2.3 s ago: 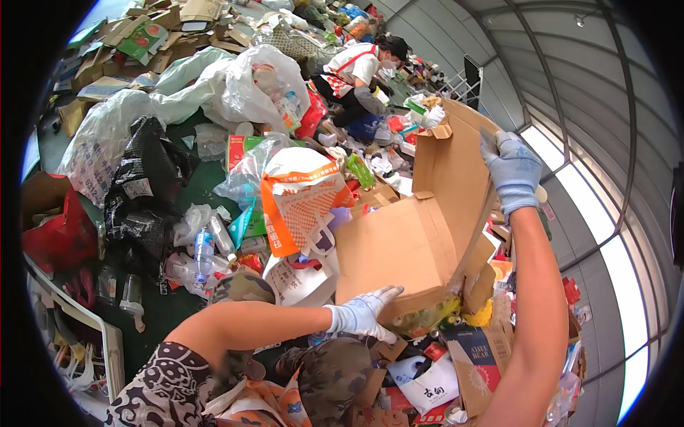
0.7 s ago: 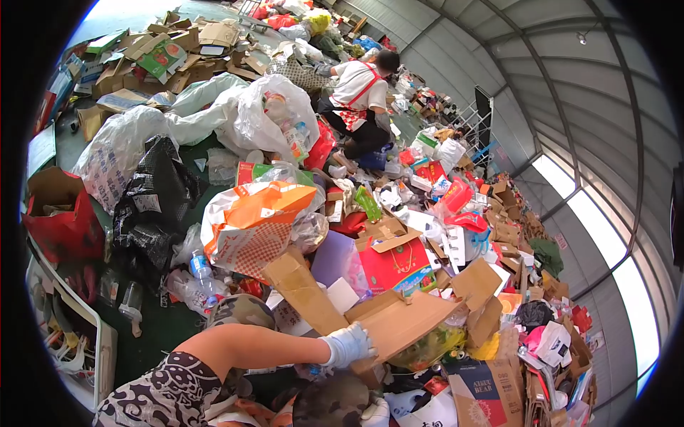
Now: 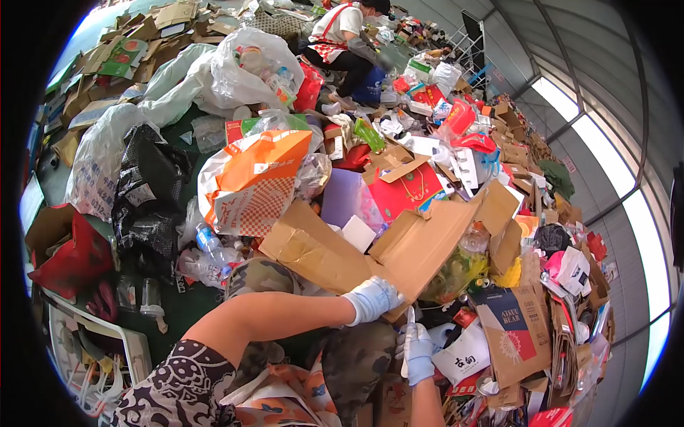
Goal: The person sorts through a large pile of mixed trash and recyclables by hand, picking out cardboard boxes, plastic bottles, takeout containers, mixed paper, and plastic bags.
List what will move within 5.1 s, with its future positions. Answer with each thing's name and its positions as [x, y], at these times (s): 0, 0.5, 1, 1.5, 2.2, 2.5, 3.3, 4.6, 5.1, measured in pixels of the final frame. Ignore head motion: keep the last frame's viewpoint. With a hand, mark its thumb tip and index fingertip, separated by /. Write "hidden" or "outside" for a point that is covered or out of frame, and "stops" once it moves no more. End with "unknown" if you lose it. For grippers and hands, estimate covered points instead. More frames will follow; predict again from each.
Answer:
large plain brown cardboard box: [374, 256] [372, 257] [373, 256] [373, 255] [370, 259] [370, 263] [531, 200] [413, 241] hidden
white-handled knife: [408, 339] [407, 330] [404, 326] [405, 323] [399, 323] [399, 326] [431, 345] hidden hidden
left hand: [384, 304]/[391, 297] [386, 306]/[389, 301] [389, 310]/[389, 305] [388, 311]/[388, 306] [387, 314]/[387, 312] [385, 313]/[384, 312] [416, 227]/[421, 187] [319, 179]/[338, 205] unknown
right hand: [412, 324]/[405, 329] [407, 324]/[403, 335] [400, 330]/[399, 338] [398, 329]/[400, 335] [397, 328]/[401, 333] [395, 332]/[399, 337] [455, 322]/[450, 317] [481, 325]/[502, 320] unknown

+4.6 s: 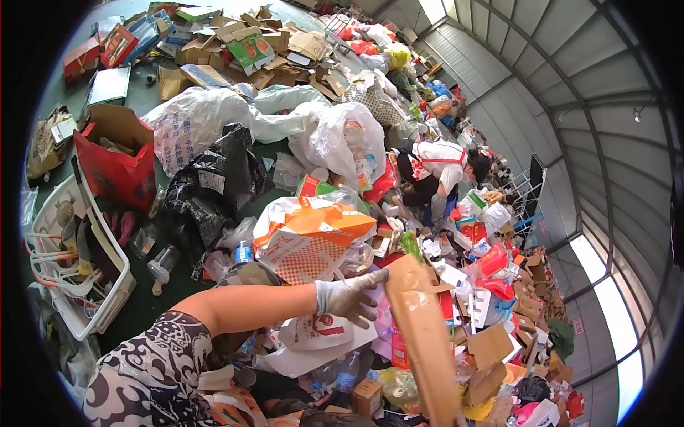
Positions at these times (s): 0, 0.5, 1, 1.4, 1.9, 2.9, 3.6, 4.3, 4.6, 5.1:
large plain brown cardboard box: [425, 339] hidden hidden hidden hidden hidden [249, 56] stops
flattened carton with navy and red print: outside outside outside outside outside [463, 420] hidden hidden hidden hidden

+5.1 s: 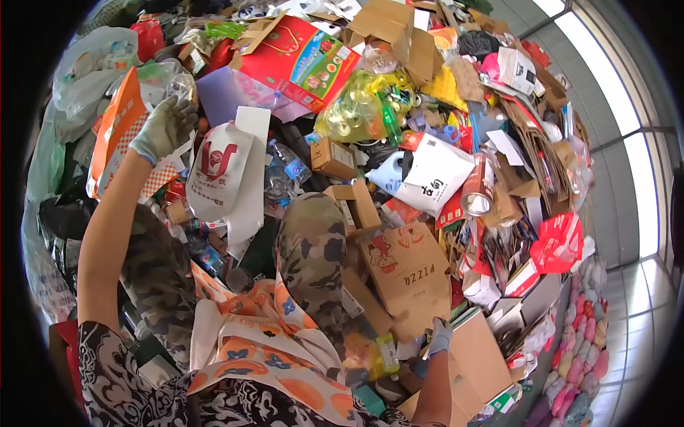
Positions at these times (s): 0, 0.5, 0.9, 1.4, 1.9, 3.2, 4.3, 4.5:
brown pizza box: [408, 278] [409, 277] [395, 283] [384, 64] [223, 90] [237, 95] [196, 152] [187, 171]
left hand: [176, 96]/[188, 102] [158, 124]/[169, 124] [162, 122]/[172, 123] [213, 115]/[235, 136] [153, 116]/[150, 103] [147, 112]/[150, 84] [199, 70]/[203, 60] [202, 101]/[201, 85]
right hand: [434, 318]/[435, 318] [435, 273]/[446, 265] [425, 279]/[431, 275] [437, 98]/[471, 72] [285, 148]/[269, 120] [328, 107]/[325, 109] [246, 98]/[259, 64] [241, 112]/[250, 74]

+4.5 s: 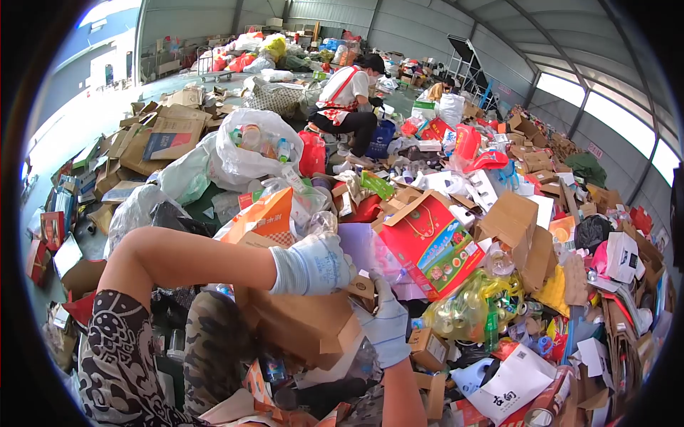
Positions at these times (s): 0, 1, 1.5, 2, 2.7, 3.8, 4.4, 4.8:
brown pizza box: [299, 310] [345, 353] [339, 314] [232, 121] hidden hidden hidden hidden
small taped brown cardboard box: [430, 393] [430, 393] [430, 393] [430, 393] [430, 393] [377, 285] [375, 325] [370, 328]
white-handled knife: hidden hidden hidden hidden hidden [324, 375] [350, 371] [368, 367]
left hand: [333, 281]/[337, 268] [310, 317]/[292, 315] [318, 293]/[325, 298] [193, 106]/[204, 113] [332, 276]/[343, 288] [313, 226]/[349, 244] [331, 278]/[361, 281] [359, 289]/[347, 263]
right hand: [360, 301]/[379, 273] [418, 311]/[417, 301] [438, 291]/[440, 283] [447, 311]/[449, 304] [470, 381]/[471, 384] [338, 362]/[324, 345] [294, 388]/[281, 370] [368, 317]/[370, 312]

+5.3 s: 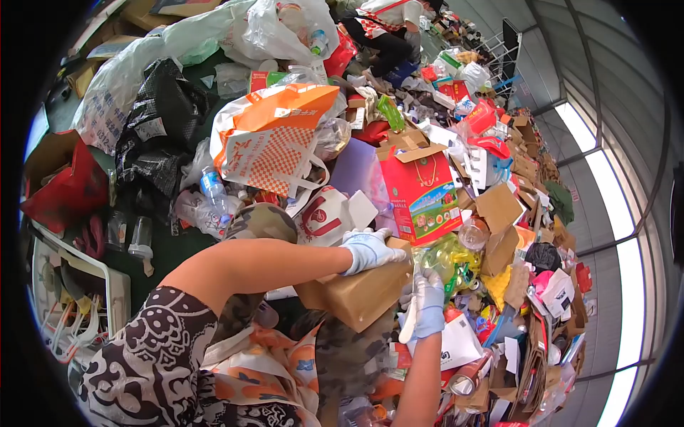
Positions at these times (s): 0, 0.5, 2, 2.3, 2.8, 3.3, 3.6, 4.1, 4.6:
small taped brown cardboard box: [361, 286] [364, 287] [355, 296] [353, 297] [358, 300] [360, 297] [361, 298] [358, 299] [353, 296]
white-handled knife: [410, 312] [421, 318] [406, 319] [401, 318] [365, 365] [382, 325] [377, 320] hidden hidden
left hand: [403, 257]/[387, 232] [410, 261]/[391, 234] [388, 267]/[385, 249] [387, 265]/[383, 248] [386, 265]/[381, 252] [390, 265]/[384, 251] [390, 263]/[384, 250] [392, 282]/[387, 248] [367, 288]/[382, 241]
right hand: [418, 273]/[416, 271] [419, 277]/[416, 277] [409, 279]/[405, 282] [398, 277]/[397, 281] [359, 326]/[359, 329] [383, 312]/[377, 314] [379, 310]/[375, 313] [365, 305]/[361, 307] [342, 302]/[346, 296]

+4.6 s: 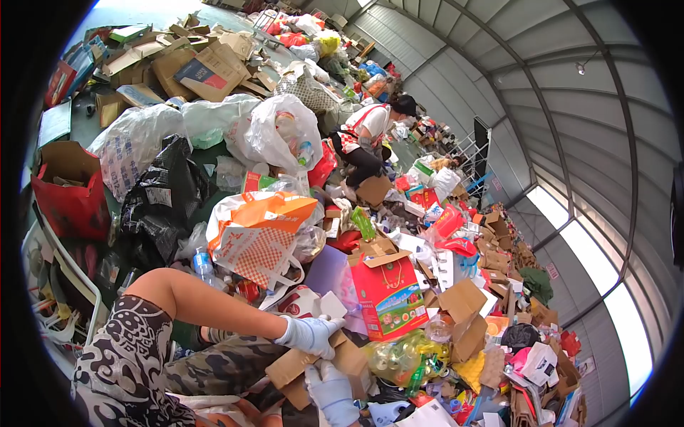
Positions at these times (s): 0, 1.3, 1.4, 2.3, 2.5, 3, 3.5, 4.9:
small taped brown cardboard box: [318, 368] [325, 364] [325, 365] [329, 363] [333, 360] [341, 266] [352, 278] [332, 280]
white-handled knife: hidden [369, 411] [374, 408] [419, 376] [424, 384] [366, 356] [350, 332] hidden
left hand: [329, 355]/[342, 322] [317, 393]/[310, 380] [323, 394]/[318, 382] [322, 419]/[328, 404] [332, 409]/[331, 395] [350, 244]/[348, 243] [336, 251]/[335, 260] [351, 274]/[340, 274]
right hand: [308, 367]/[312, 365] [378, 376]/[373, 371] [372, 374]/[369, 372] [361, 385]/[360, 380] [361, 383]/[365, 380] [390, 314]/[388, 315] [376, 299]/[369, 302] [353, 307]/[356, 305]

